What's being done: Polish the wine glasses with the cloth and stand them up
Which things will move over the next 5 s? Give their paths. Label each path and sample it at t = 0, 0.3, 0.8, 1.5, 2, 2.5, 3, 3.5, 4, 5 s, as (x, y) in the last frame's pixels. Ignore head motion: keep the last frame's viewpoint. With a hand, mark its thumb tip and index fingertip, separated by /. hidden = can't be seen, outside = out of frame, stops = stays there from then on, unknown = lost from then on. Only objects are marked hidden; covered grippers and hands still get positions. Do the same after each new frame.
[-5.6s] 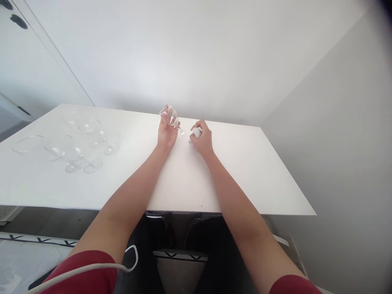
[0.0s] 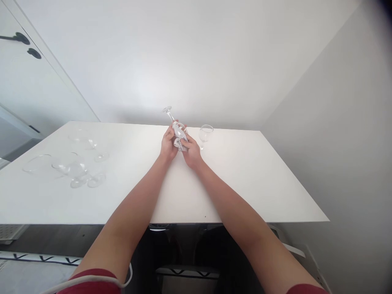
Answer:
light grey polishing cloth: (180, 137) (181, 137) (182, 136) (191, 136) (206, 134) (237, 144) (233, 142) (210, 142) (215, 151) (215, 156)
clear wine glass: (178, 129) (179, 129) (181, 128) (182, 139) (195, 141) (204, 149) (205, 146) (205, 141) (211, 151) (211, 155)
left hand: (175, 126)/(178, 121) (171, 123)/(178, 121) (176, 125)/(183, 127) (166, 123)/(180, 133) (186, 145)/(199, 151) (199, 156)/(208, 155) (200, 152)/(206, 156) (203, 146)/(204, 158) (212, 155)/(206, 163) (211, 157)/(204, 167)
right hand: (180, 138)/(177, 131) (182, 138)/(180, 134) (182, 137)/(180, 131) (186, 132)/(188, 138) (213, 128)/(206, 127) (237, 134)/(233, 137) (235, 135)/(236, 136) (219, 140)/(213, 135) (209, 146)/(215, 135) (206, 152)/(208, 147)

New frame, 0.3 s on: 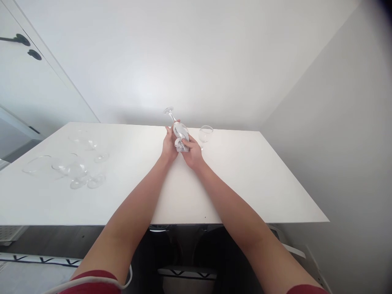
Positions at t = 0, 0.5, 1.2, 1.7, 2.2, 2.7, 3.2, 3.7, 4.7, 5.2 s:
light grey polishing cloth: (181, 137) (182, 137) (191, 137) (206, 134) (237, 144) (233, 142) (210, 142) (216, 151) (215, 157) (226, 162)
clear wine glass: (179, 129) (181, 128) (182, 139) (195, 142) (204, 150) (205, 146) (205, 142) (211, 151) (211, 155) (215, 158)
left hand: (171, 124)/(178, 121) (176, 125)/(183, 128) (166, 123)/(180, 133) (186, 146)/(199, 152) (199, 157)/(208, 156) (200, 152)/(206, 156) (203, 146)/(204, 159) (212, 155)/(206, 163) (211, 158)/(205, 167) (209, 165)/(199, 169)
right hand: (182, 139)/(180, 134) (182, 138)/(180, 131) (187, 133)/(188, 138) (213, 128)/(206, 128) (237, 134)/(233, 137) (235, 136)/(236, 136) (219, 140)/(213, 135) (209, 147)/(215, 136) (206, 152)/(208, 147) (220, 147)/(218, 158)

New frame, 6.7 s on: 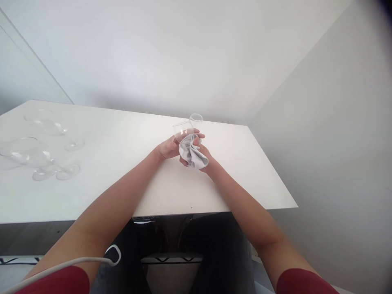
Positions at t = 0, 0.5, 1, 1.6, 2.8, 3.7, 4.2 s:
light grey polishing cloth: (193, 153) (182, 149) (187, 144) (193, 142) (194, 142) hidden hidden
clear wine glass: (184, 136) (178, 132) (175, 131) (170, 128) (169, 129) (187, 140) (193, 143)
left hand: (176, 143)/(197, 134) (170, 134)/(184, 124) (164, 128)/(178, 120) (165, 131)/(170, 116) (162, 137)/(169, 117) (183, 149)/(193, 130) (190, 150)/(200, 134)
right hand: (185, 140)/(187, 152) (180, 145)/(182, 148) (189, 139)/(192, 149) (198, 131)/(192, 138) (191, 137)/(192, 141) (186, 160)/(178, 154) (192, 161)/(187, 155)

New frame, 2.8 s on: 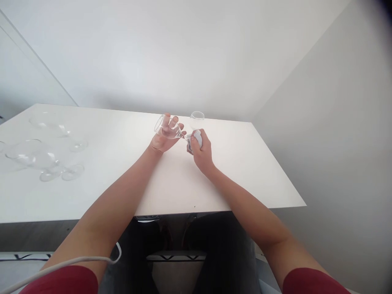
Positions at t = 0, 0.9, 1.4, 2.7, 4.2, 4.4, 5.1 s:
light grey polishing cloth: (195, 140) hidden hidden (205, 147) (204, 146) (203, 152) (199, 152)
clear wine glass: (170, 128) (188, 139) (194, 141) (214, 124) stops
left hand: (162, 136)/(169, 116) (183, 147)/(194, 128) (191, 148)/(201, 133) (184, 156)/(178, 152) (185, 156)/(179, 152) (186, 156)/(179, 152) (175, 153)/(167, 154)
right hand: (191, 136)/(193, 139) (187, 159)/(179, 152) (193, 160)/(189, 154) (206, 151)/(205, 142) (202, 149)/(204, 151) (200, 157)/(202, 144) (204, 137)/(202, 147)

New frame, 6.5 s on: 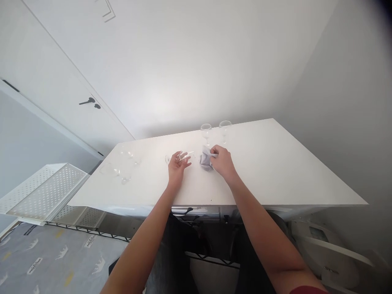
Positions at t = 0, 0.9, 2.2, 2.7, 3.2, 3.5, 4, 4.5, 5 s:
light grey polishing cloth: (206, 158) (201, 164) (192, 168) (213, 158) (201, 162) (199, 163) (195, 168) (196, 164) (191, 170)
small clear wine glass: (183, 158) (190, 160) (188, 166) (203, 163) (197, 160) (192, 157) (192, 158) (191, 159) (184, 156)
left hand: (187, 158)/(182, 152) (194, 167)/(189, 155) (183, 160)/(188, 159) (198, 168)/(198, 167) (196, 170)/(192, 179) (193, 165)/(191, 176) (198, 177)/(194, 182) (193, 167)/(197, 169) (194, 167)/(194, 159)
right hand: (213, 159)/(214, 156) (204, 166)/(200, 154) (195, 178)/(182, 165) (204, 159)/(207, 153) (209, 151)/(203, 157) (208, 155)/(201, 148) (194, 165)/(192, 170) (204, 153)/(195, 153) (188, 167)/(186, 165)

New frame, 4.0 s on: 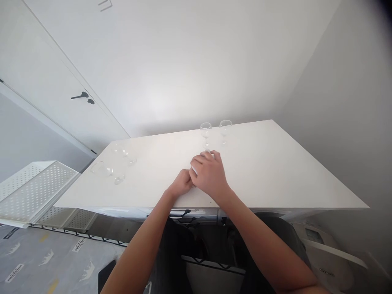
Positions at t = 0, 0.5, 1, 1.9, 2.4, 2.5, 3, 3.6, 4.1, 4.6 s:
light grey polishing cloth: (194, 170) (195, 166) (190, 171) (196, 169) (203, 164) (205, 164) (211, 161) (205, 166) (213, 168) (219, 170)
small clear wine glass: (191, 159) (190, 159) (183, 157) (193, 151) (186, 148) (185, 148) (185, 154) (190, 149) (197, 150) (225, 143)
left hand: (197, 179)/(193, 185) (192, 169)/(196, 170) (193, 169)/(193, 160) (184, 144)/(198, 146) (174, 146)/(182, 140) (179, 151)/(181, 140) (177, 159)/(182, 143) (189, 150)/(186, 137) (203, 152)/(197, 142) (195, 145)/(196, 145)
right hand: (193, 166)/(191, 171) (205, 153)/(195, 153) (187, 169)/(185, 166) (192, 160)/(191, 171) (211, 153)/(207, 156) (211, 150)/(203, 153) (207, 156)/(206, 157) (211, 170)/(203, 163) (206, 177)/(201, 169) (226, 172)/(221, 162)

